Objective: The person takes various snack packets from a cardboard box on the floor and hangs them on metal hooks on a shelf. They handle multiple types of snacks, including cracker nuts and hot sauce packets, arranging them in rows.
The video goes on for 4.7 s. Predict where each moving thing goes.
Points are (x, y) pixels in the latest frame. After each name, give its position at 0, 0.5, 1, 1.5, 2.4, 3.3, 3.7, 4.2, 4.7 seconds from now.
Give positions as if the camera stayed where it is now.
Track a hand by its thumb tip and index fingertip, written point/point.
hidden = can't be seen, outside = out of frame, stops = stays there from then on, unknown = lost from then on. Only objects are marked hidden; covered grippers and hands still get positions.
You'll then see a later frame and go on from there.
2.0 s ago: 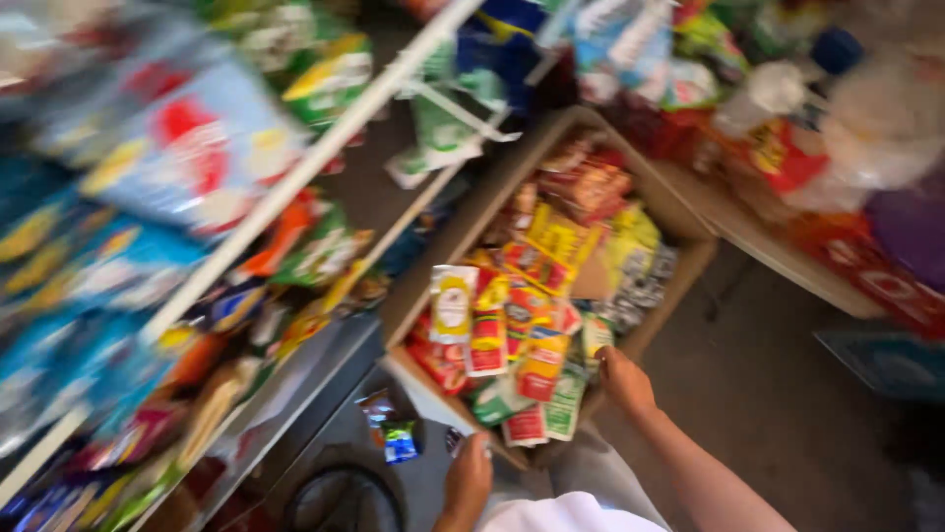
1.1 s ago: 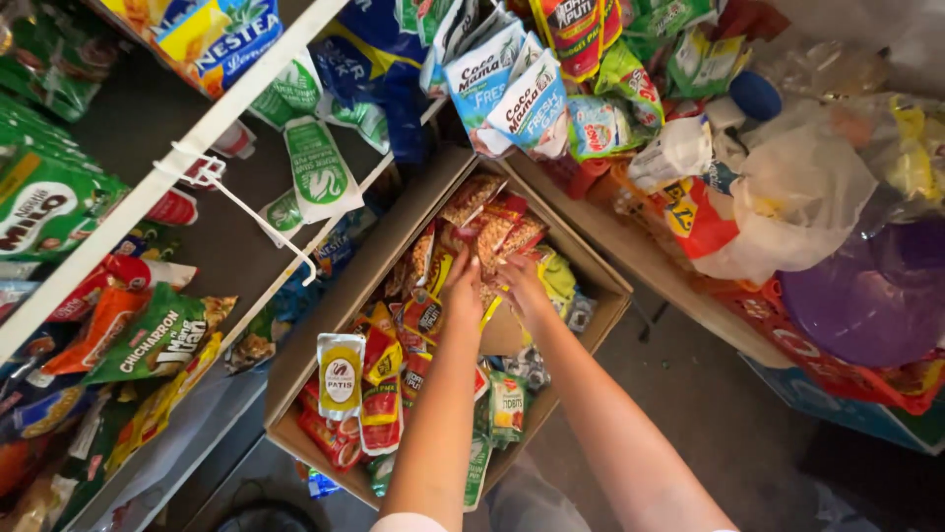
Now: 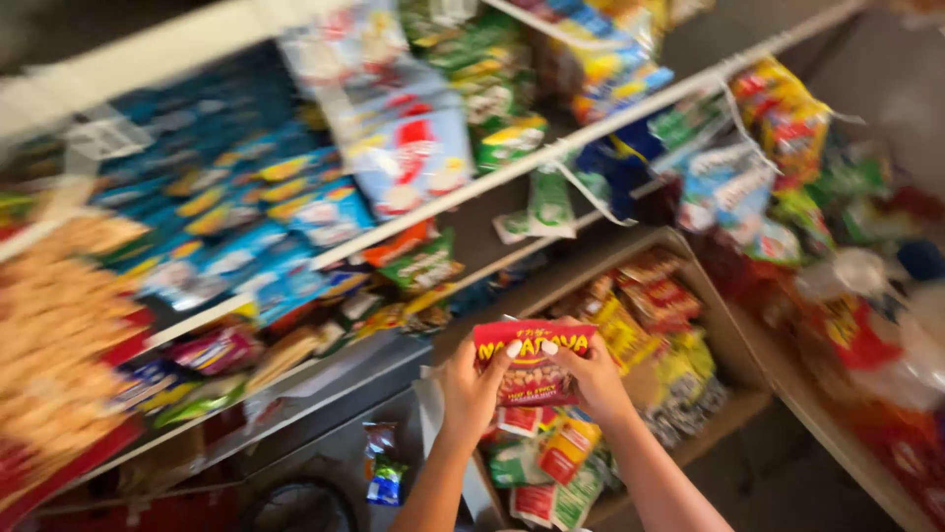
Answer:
red Nagaraya cracker nuts packet: (534, 364) (250, 455) outside outside hidden hidden hidden outside outside
yellow Nagaraya cracker nuts packet: (617, 328) (617, 328) (617, 328) (617, 328) (617, 328) (609, 336) (654, 335) (532, 404) outside
left hand: (515, 346)/(507, 334) (221, 441)/(209, 432) outside outside (524, 450)/(533, 433) (585, 347)/(572, 352) (617, 341)/(612, 330) (500, 409)/(490, 379) outside/(221, 502)
right hand: (552, 351)/(551, 333) (288, 404)/(297, 395) outside outside (584, 429)/(584, 422) (618, 376)/(626, 369) (681, 408)/(684, 392) (569, 389)/(563, 342) (292, 483)/(291, 452)

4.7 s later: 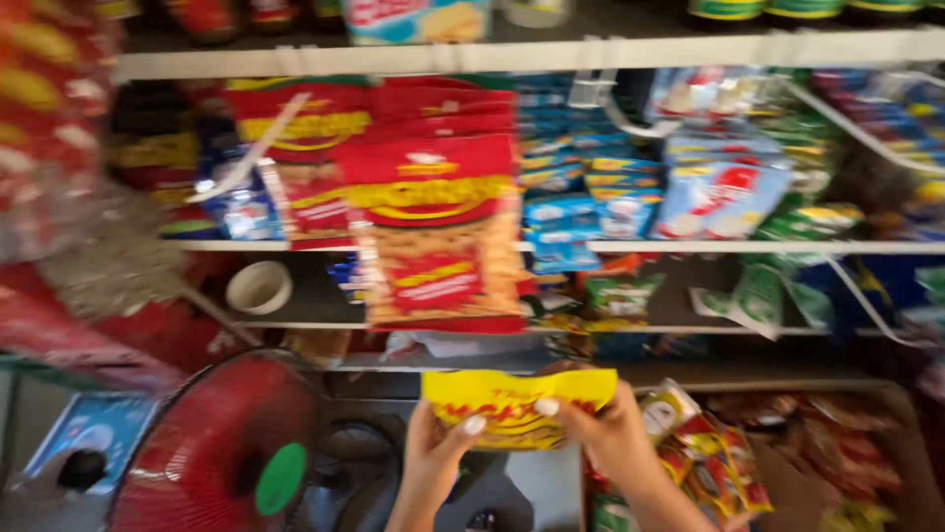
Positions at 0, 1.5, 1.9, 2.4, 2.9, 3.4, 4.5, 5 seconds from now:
yellow Nagaraya cracker nuts packet: (517, 409) (170, 271) (163, 270) (147, 269) (161, 270) (232, 236) (253, 172) (269, 170)
left hand: (476, 418)/(470, 387) (199, 229)/(205, 205) (209, 228)/(218, 204) (203, 223)/(214, 200) (216, 220)/(230, 199) (246, 214)/(244, 195) (299, 176)/(273, 122) (321, 289)/(282, 263)
right hand: (548, 400)/(547, 378) (303, 266)/(177, 185) (311, 284)/(178, 185) (292, 265)/(160, 180) (275, 251)/(175, 174) (293, 317)/(278, 265) (322, 209)/(304, 145) (392, 358)/(373, 314)

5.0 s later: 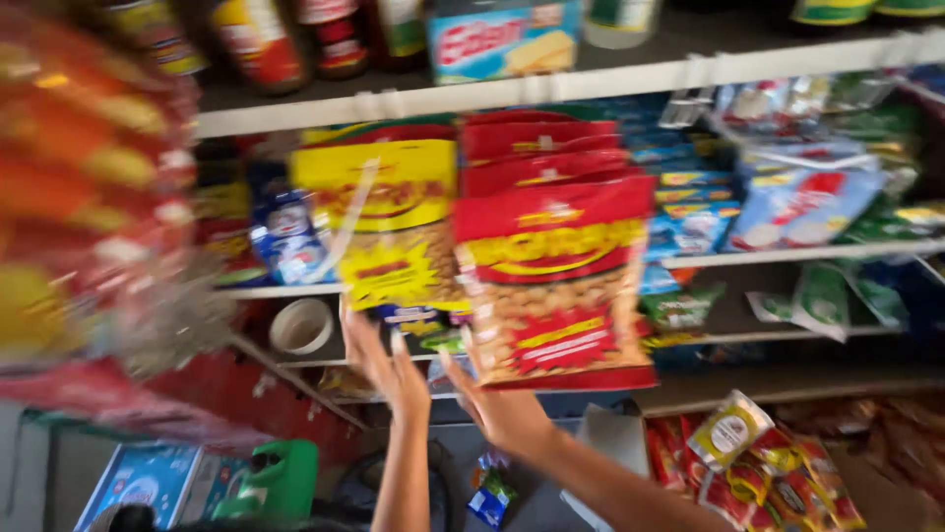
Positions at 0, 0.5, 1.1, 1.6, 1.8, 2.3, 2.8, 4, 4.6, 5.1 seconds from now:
red Nagaraya cracker nuts packet: hidden (942, 459) outside (905, 500) (926, 508) outside (740, 508) (308, 354) (342, 300) (336, 284)
left hand: (395, 334)/(352, 310) outside (864, 480)/(852, 470) (864, 494)/(840, 480) (869, 509)/(848, 490) outside/(813, 501) (712, 509)/(649, 427) (263, 315)/(251, 281) (315, 304)/(291, 271) (355, 295)/(330, 253)
right hand: (467, 400)/(445, 355) outside (932, 503)/(927, 484) outside outside (931, 526)/(922, 518) (747, 478)/(759, 469) (323, 275)/(338, 245) (380, 345)/(374, 299) (377, 325)/(368, 266)

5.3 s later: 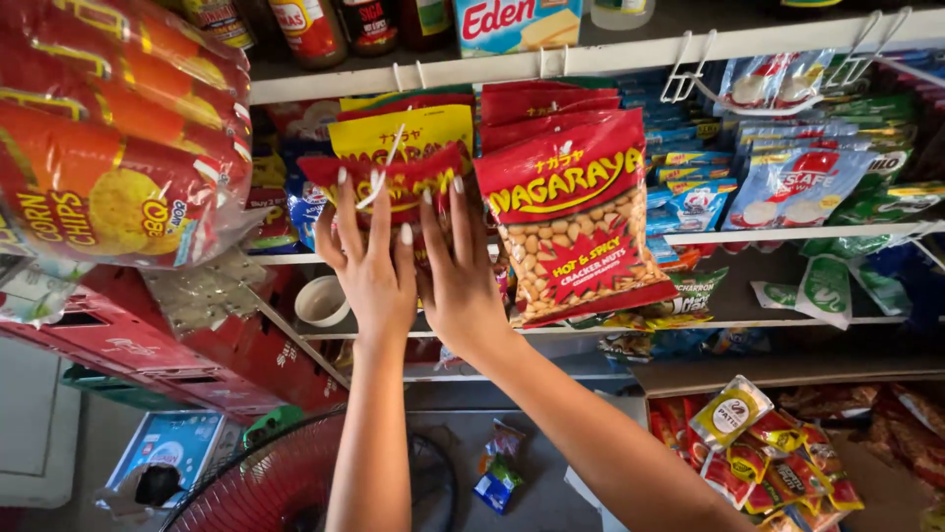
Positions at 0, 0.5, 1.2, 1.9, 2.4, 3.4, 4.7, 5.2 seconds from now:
red Nagaraya cracker nuts packet: (396, 214) (377, 195) stops
red Nagaraya cracker nuts packet: hidden hidden (941, 456) (868, 444) (840, 466) (581, 342) (521, 257) (521, 257)
left hand: (399, 228)/(379, 185) (416, 311)/(381, 287) (789, 517)/(797, 498) (805, 423)/(807, 428) (819, 470)/(805, 439) (564, 369)/(556, 291) unknown
right hand: (417, 266)/(429, 199) (471, 397)/(443, 353) outside/(886, 517) (897, 497)/(875, 475) outside (632, 364)/(631, 265) (675, 402)/(692, 351) outside

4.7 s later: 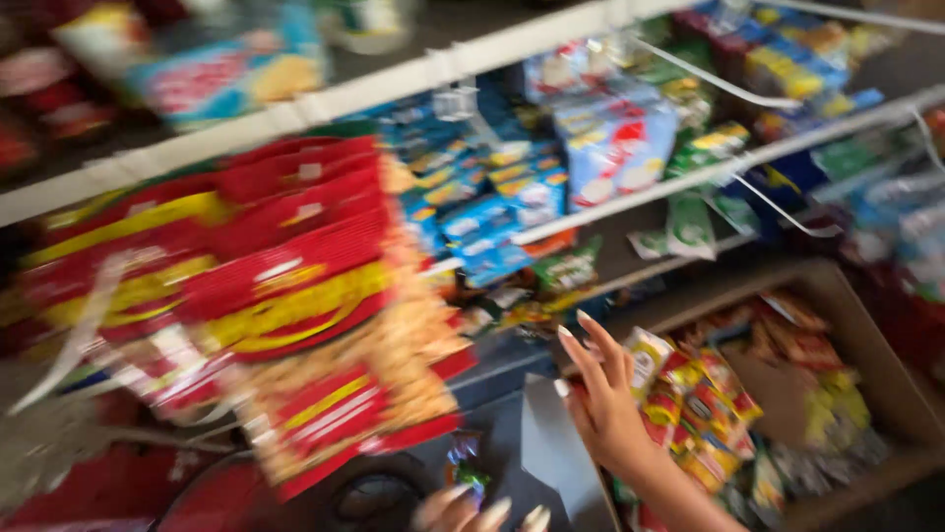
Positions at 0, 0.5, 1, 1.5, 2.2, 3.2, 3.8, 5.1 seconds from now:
red Nagaraya cracker nuts packet: (799, 349) (799, 349) (799, 349) (786, 378) (704, 421) outside (11, 472) hidden
right hand: (570, 399)/(568, 348) (794, 531)/(803, 499) (809, 405)/(813, 385) (820, 401)/(792, 390) (738, 449)/(724, 414) outside (124, 448)/(11, 379) (585, 517)/(563, 476)

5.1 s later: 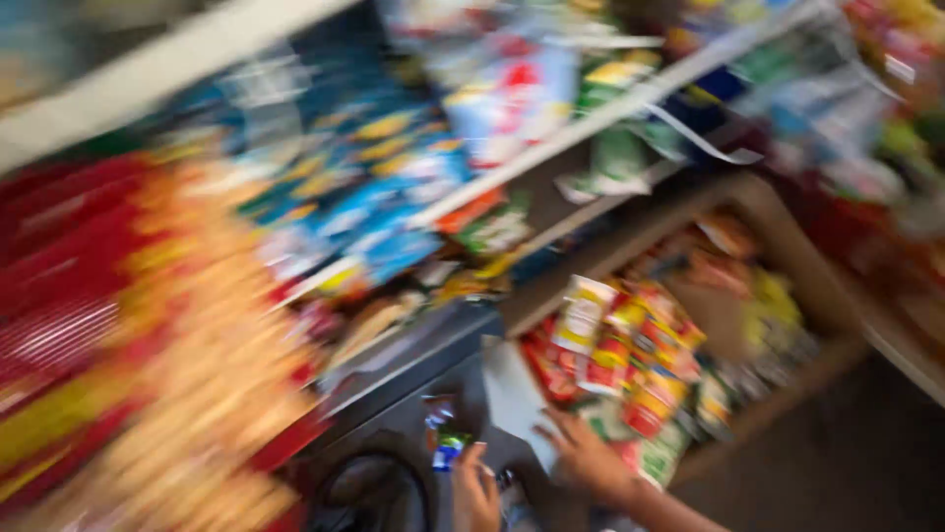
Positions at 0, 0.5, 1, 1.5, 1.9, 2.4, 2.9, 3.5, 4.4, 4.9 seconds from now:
red Nagaraya cracker nuts packet: (716, 270) (716, 270) (725, 252) (726, 290) (688, 311) outside outside outside outside outside
left hand: (482, 465)/(473, 445) (672, 346)/(676, 332) (693, 274)/(691, 275) (714, 304)/(700, 290) (675, 341)/(647, 305) outside/(359, 510) outside outside outside outside
right hand: (560, 459)/(534, 426) (750, 370)/(745, 333) (722, 293)/(720, 272) (787, 330)/(811, 304) (710, 322)/(700, 284) (424, 489)/(389, 477) outside outside outside outside

